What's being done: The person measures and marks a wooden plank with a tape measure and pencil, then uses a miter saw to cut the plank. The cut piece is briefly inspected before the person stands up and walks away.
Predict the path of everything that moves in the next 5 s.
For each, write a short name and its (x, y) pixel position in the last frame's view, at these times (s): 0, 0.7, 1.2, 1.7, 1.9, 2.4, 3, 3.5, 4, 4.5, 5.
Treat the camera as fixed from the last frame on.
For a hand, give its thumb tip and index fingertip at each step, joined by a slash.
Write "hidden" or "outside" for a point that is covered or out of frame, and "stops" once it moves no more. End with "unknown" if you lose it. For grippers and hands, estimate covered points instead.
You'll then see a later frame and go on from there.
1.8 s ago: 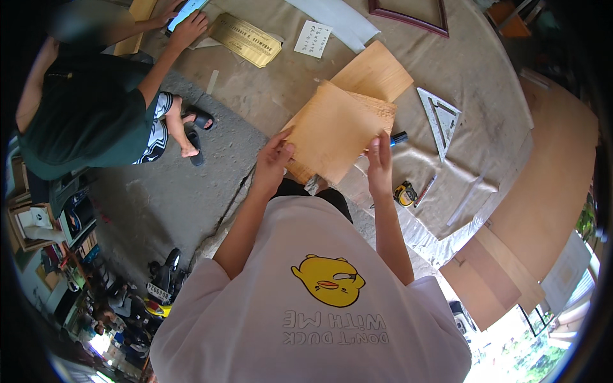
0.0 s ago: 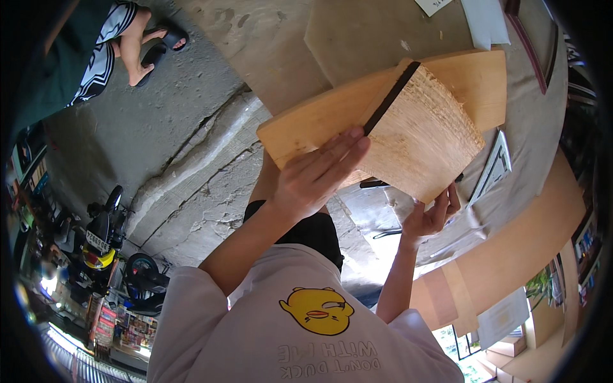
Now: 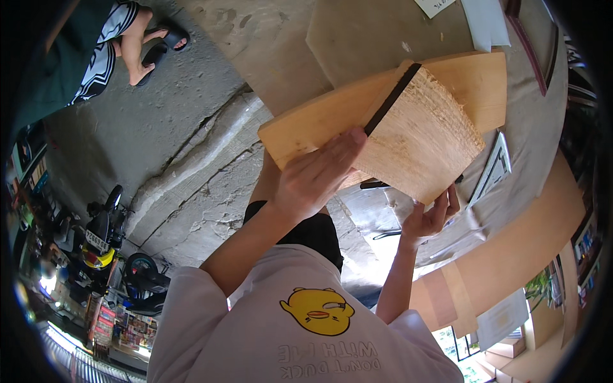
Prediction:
left hand: (351, 165)/(361, 139) (353, 164)/(361, 133) (351, 163)/(367, 142) (347, 161)/(365, 138) (348, 161)/(365, 136) (348, 159)/(360, 133) stops
right hand: (420, 191)/(439, 181) (424, 191)/(438, 179) (423, 192)/(436, 179) (418, 189)/(434, 177) (418, 189)/(433, 175) (415, 182)/(435, 173) stops

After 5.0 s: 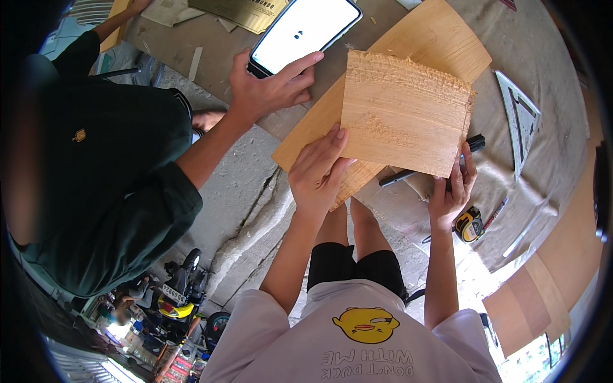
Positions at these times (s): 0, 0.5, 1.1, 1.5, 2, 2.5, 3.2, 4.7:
wooden board with rough sawn edge: (405, 112) (407, 112) (405, 111) (400, 112) (394, 107) (373, 107) (363, 106) (331, 321)
left hand: (353, 159)/(344, 130) (355, 158)/(346, 130) (357, 160)/(343, 130) (344, 159)/(333, 130) (325, 153)/(310, 124) (324, 149)/(308, 126) (324, 151)/(311, 127) (365, 217)/(288, 161)
right hand: (439, 168)/(454, 149) (439, 168)/(454, 149) (434, 173)/(454, 149) (433, 168)/(453, 150) (418, 180)/(451, 162) (402, 195)/(446, 146) (360, 211)/(430, 183) (458, 354)/outside

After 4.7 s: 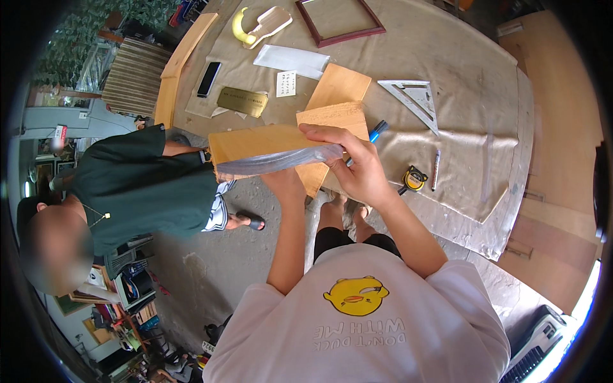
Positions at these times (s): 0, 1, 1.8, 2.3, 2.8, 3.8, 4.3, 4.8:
wooden board with rough sawn edge: (273, 150) (394, 163) (294, 254) (269, 268) (273, 266) (231, 244) (246, 273) (261, 224)
left hand: (289, 145)/(266, 135) (384, 243)/(384, 183) (299, 312)/(282, 293) (266, 312)/(218, 286) (232, 272)/(198, 233) (219, 229)/(235, 214) (232, 245)/(252, 234) (237, 228)/(252, 218)
right hand: (323, 157)/(313, 133) (402, 161)/(374, 147) (300, 240)/(272, 211) (272, 234)/(257, 218) (285, 225)/(269, 229) (250, 307)/(248, 283) (240, 307)/(245, 267) (337, 195)/(335, 185)

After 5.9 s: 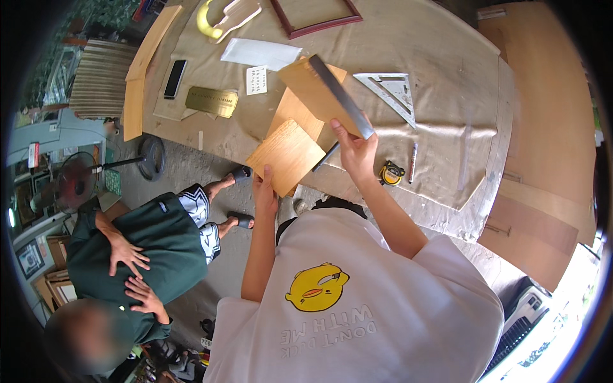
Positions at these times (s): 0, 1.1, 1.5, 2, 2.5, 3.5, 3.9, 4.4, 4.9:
wooden board with dark edge and rough patch: (324, 96) (283, 143) (281, 168) (337, 265) (369, 316) (381, 359) (388, 368) (384, 342) (386, 324)
left hand: (266, 166)/(268, 160) (290, 202)/(220, 143) (277, 228)/(216, 168) (311, 239)/(327, 234) (360, 307)/(364, 307) (374, 360)/(369, 357) (394, 358)/(390, 356) (380, 347)/(378, 341) (382, 327)/(380, 323)
right hand: (333, 122)/(339, 111) (315, 175)/(303, 160) (321, 197)/(296, 194) (358, 285)/(359, 279) (374, 341)/(383, 331) (376, 371)/(380, 366) (391, 379)/(394, 374) (407, 354)/(406, 350) (434, 332)/(435, 328)

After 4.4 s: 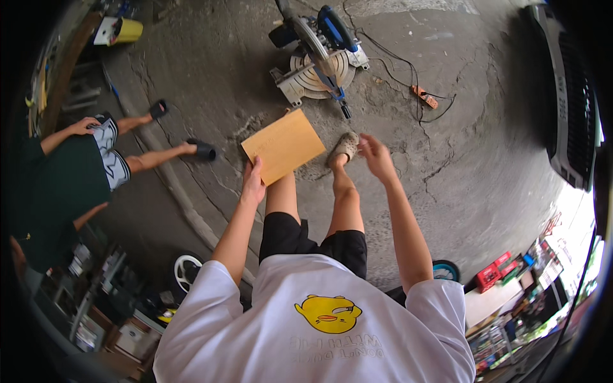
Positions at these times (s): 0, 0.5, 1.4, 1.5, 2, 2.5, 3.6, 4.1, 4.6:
wooden board with dark edge and rough patch: (284, 146) (313, 130) (312, 85) stops
blue and silver miter saw: (318, 50) (318, 50) (330, 47) (331, 48) (338, 66) (340, 68) stops
left hand: (257, 155)/(260, 150) (298, 136)/(298, 135) (324, 97)/(315, 82) (324, 97)/(315, 82) (325, 94)/(306, 84) (325, 95)/(306, 85) (325, 96)/(306, 85) (323, 97)/(305, 87) (320, 91)/(319, 93)
right hand: (363, 142)/(361, 137) (385, 62)/(387, 59) (327, 5)/(331, 3) (328, 7)/(333, 4) (358, 54)/(362, 46) (361, 59)/(366, 52) stops

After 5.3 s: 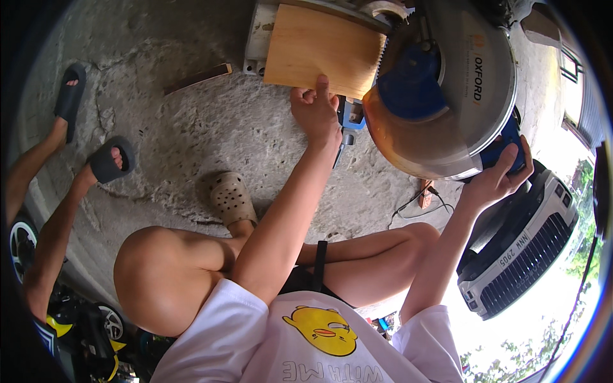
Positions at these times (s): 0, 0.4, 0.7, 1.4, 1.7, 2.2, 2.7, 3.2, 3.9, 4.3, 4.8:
wooden board with dark edge and rough patch: (324, 51) (324, 50) (323, 50) (322, 51) (322, 52) (315, 44) (293, 33) (293, 40) (319, 52) stops
blue and silver miter saw: (439, 93) (439, 93) (440, 92) (437, 89) (437, 86) (454, 78) (502, 123) (511, 119) (445, 82) (439, 77) (435, 78)
left hand: (322, 75)/(315, 79) (323, 76)/(315, 80) (323, 75)/(315, 79) (325, 72)/(274, 68) (341, 89)/(347, 51) (332, 73)/(336, 42) (299, 68)/(320, 31) (299, 74)/(318, 38) (326, 79)/(341, 48) (331, 76)/(347, 48) unknown
right hand: (516, 145)/(521, 138) (517, 144)/(522, 138) (521, 143)/(523, 136) (516, 143)/(522, 137) (512, 143)/(519, 135) (540, 144)/(516, 116) (552, 129)/(536, 106) (561, 119)/(547, 102) (533, 159)/(521, 125) (534, 165)/(520, 128) (531, 169)/(516, 131)

